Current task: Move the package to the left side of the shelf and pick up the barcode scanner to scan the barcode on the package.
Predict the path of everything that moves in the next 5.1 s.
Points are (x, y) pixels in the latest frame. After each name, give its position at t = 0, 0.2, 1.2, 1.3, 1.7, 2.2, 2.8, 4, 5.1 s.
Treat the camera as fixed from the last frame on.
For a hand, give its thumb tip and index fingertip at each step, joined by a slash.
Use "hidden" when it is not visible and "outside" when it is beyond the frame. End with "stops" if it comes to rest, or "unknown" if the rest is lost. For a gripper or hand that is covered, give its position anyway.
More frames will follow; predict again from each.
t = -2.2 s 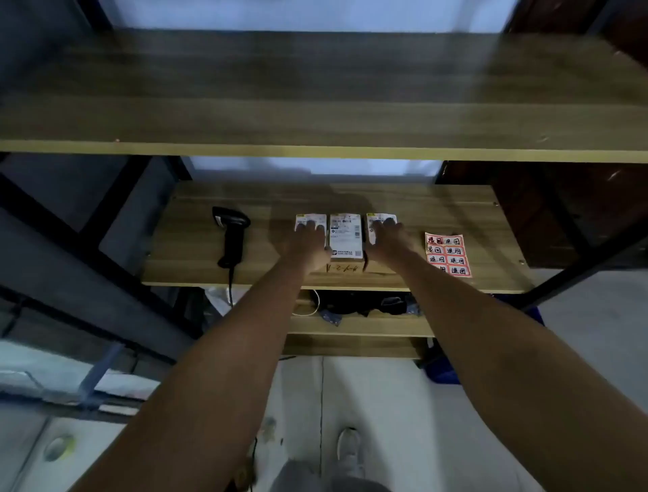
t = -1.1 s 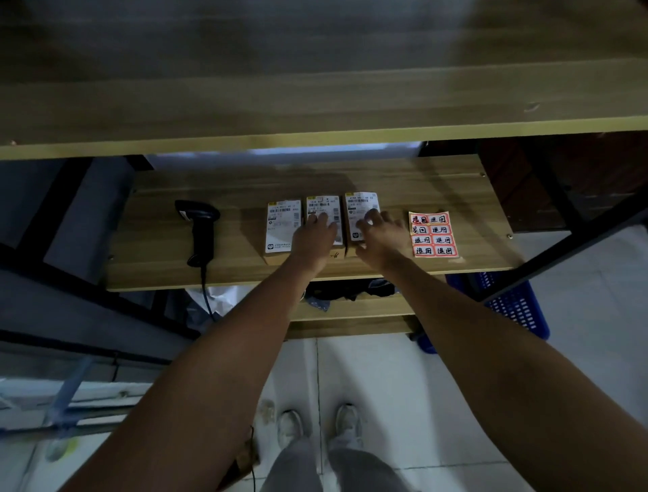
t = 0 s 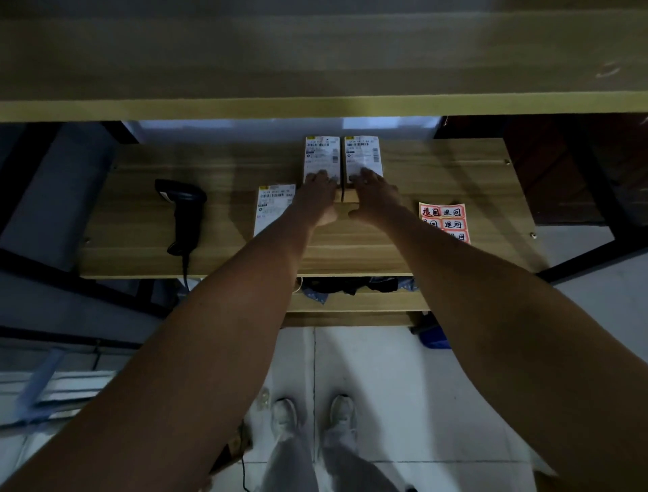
small cardboard box with white shipping label: (273, 213) (273, 213) (273, 217) (271, 217) (243, 212) (126, 220) (105, 231) (213, 220) (202, 218)
black handheld barcode scanner: (185, 213) (185, 213) (185, 213) (185, 213) (185, 213) (185, 213) (184, 215) (200, 242) (193, 245)
left hand: (325, 213)/(331, 182) (328, 208)/(334, 169) (268, 231)/(261, 235) (268, 231)/(264, 232) (249, 230)/(232, 226) (147, 237)/(129, 235) (124, 251)/(117, 246) (224, 248)/(217, 239) (214, 251)/(203, 240)
right hand: (352, 216)/(354, 177) (356, 213)/(355, 171) (282, 227)/(285, 221) (282, 226)/(284, 222) (256, 226)/(266, 217) (198, 213)/(204, 224) (172, 229)/(190, 220) (195, 258)/(192, 261) (181, 263)/(194, 252)

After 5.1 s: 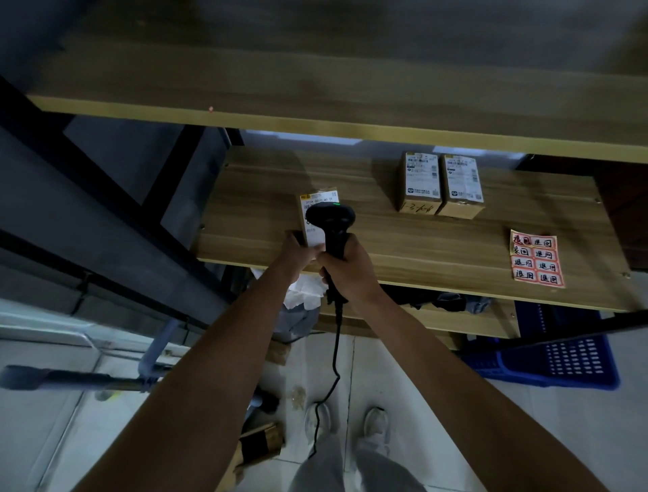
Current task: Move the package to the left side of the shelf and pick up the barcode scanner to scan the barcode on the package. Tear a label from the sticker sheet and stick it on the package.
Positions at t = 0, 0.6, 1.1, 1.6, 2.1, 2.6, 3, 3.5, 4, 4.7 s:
small cardboard box with white shipping label: (319, 220) (275, 215) (227, 222) (242, 218) (349, 214) (423, 240) stops
black handheld barcode scanner: (333, 243) (330, 225) (273, 201) (277, 201) (281, 211) stops
sheet of red and white stickers: (536, 259) (536, 259) (536, 259) (536, 259) (536, 259) (536, 259) (536, 259) (536, 259) (534, 258) (513, 275)
left hand: (321, 250)/(307, 239) (284, 234)/(264, 233) (237, 243)/(224, 234) (252, 234)/(240, 235) (351, 230)/(339, 226) (424, 254)/(416, 251) (428, 256)/(414, 256) (426, 239)/(409, 229) (515, 268)/(510, 259) (505, 255)/(497, 254)
right hand: (320, 258)/(327, 249) (323, 233)/(329, 230) (272, 211)/(277, 207) (279, 205)/(290, 204) (362, 222)/(360, 220) (437, 248)/(430, 246) (441, 250)/(434, 248) (467, 259)/(462, 265) (529, 255)/(519, 256) (530, 282)/(526, 265)

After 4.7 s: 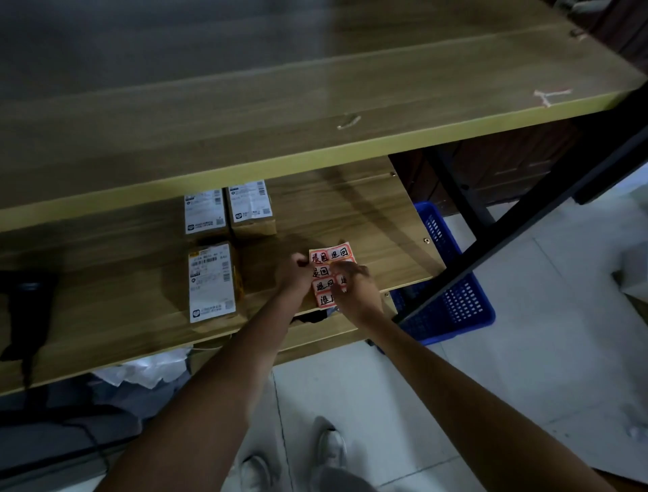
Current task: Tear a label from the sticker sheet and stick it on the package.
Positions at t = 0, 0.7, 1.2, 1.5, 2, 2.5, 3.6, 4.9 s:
sheet of red and white stickers: (334, 275) (331, 268) (327, 280) (324, 281) (323, 282) (319, 286) (343, 265) (317, 253)
red and white sticker label: hidden hidden hidden (318, 252) (323, 254) (312, 259) (386, 280) (268, 269)
left hand: (312, 261)/(308, 261) (311, 275)/(316, 267) (312, 273)/(312, 262) (303, 273)/(303, 265) (300, 275)/(302, 270) (301, 278)/(302, 272) (338, 270)/(341, 244) (265, 269)/(274, 277)
right hand: (339, 282)/(333, 265) (314, 271)/(311, 255) (316, 259)/(315, 255) (317, 248)/(319, 259) (323, 249)/(326, 258) (312, 255)/(316, 261) (390, 278)/(387, 277) (272, 274)/(272, 272)

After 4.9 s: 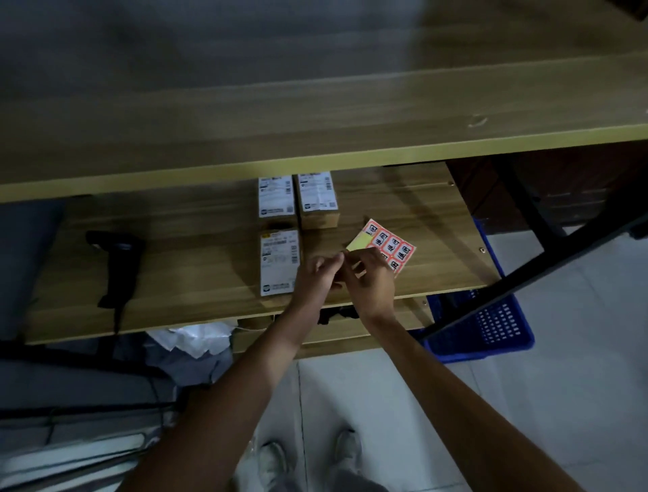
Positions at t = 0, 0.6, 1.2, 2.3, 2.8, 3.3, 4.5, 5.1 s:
small cardboard box with white shipping label: (280, 265) (280, 265) (280, 265) (280, 265) (280, 265) (280, 265) (286, 281) (286, 281)
red and white sticker label: (344, 255) (296, 263) (287, 244) (290, 235) (296, 236) (296, 236) (291, 252) (290, 252)
left hand: (345, 253)/(349, 263) (286, 269)/(289, 273) (278, 240)/(276, 242) (283, 230)/(279, 247) (290, 232)/(285, 242) (293, 231)/(287, 244) (283, 247)/(276, 247) (275, 244)/(272, 248)
right hand: (346, 260)/(344, 259) (302, 259)/(308, 257) (296, 243)/(294, 244) (296, 226)/(299, 225) (304, 232)/(305, 229) (299, 232)/(306, 232) (294, 246)/(298, 247) (299, 245)/(298, 248)

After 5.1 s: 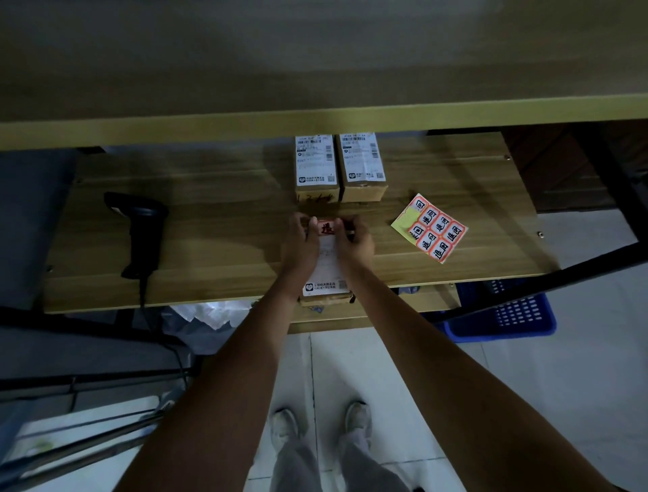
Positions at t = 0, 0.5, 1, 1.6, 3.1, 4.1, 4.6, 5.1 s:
right hand: (339, 219)/(336, 223) (338, 217)/(336, 224) (328, 220)/(337, 227) (332, 220)/(337, 227) (338, 217)/(339, 226) (329, 220)/(338, 229) (330, 219)/(339, 229) (351, 221)/(346, 234)

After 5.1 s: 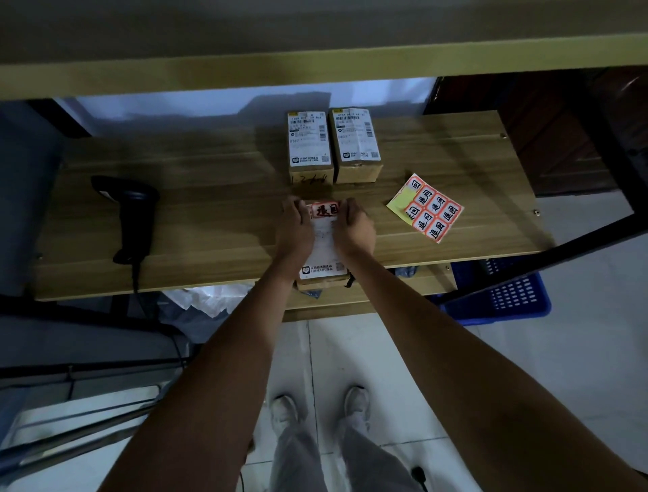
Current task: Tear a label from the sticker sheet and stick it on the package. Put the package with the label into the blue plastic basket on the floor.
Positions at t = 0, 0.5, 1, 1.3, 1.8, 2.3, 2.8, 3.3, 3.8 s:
small cardboard box with white shipping label: (322, 243) (321, 242) (321, 241) (330, 240) (422, 263) (541, 325) (638, 308) (636, 258) (605, 254)
red and white sticker label: (325, 210) (325, 209) (329, 207) (343, 204) (444, 228) (567, 298) outside outside (619, 229)
left hand: (303, 200)/(306, 206) (289, 213)/(300, 238) (316, 237)/(306, 237) (322, 238)/(312, 227) (421, 260)/(399, 245) (541, 325)/(514, 303) (635, 304)/(607, 294) (633, 253)/(608, 247) (603, 250)/(585, 250)
right hand: (345, 201)/(340, 215) (354, 217)/(341, 239) (332, 234)/(328, 239) (344, 235)/(342, 234) (439, 262)/(438, 257) (559, 329)/(556, 322) outside outside (622, 258)/(617, 254)

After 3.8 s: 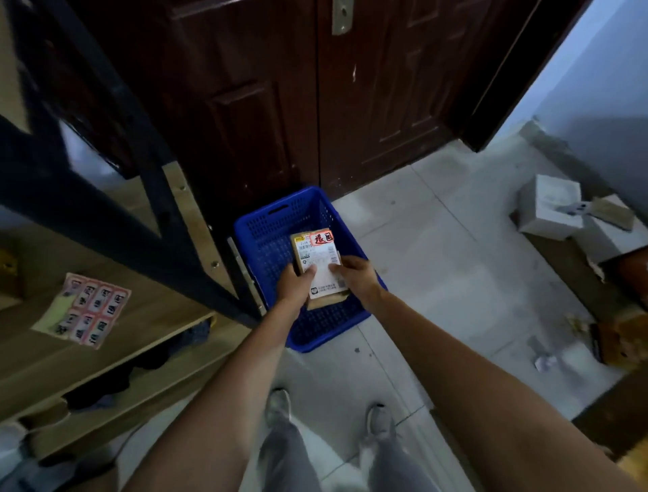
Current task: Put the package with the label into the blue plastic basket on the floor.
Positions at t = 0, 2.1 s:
small cardboard box with white shipping label: (319, 267) (306, 326)
left hand: (313, 265)/(308, 267) (302, 318)/(304, 321)
right hand: (332, 266)/(332, 262) (309, 323)/(308, 318)

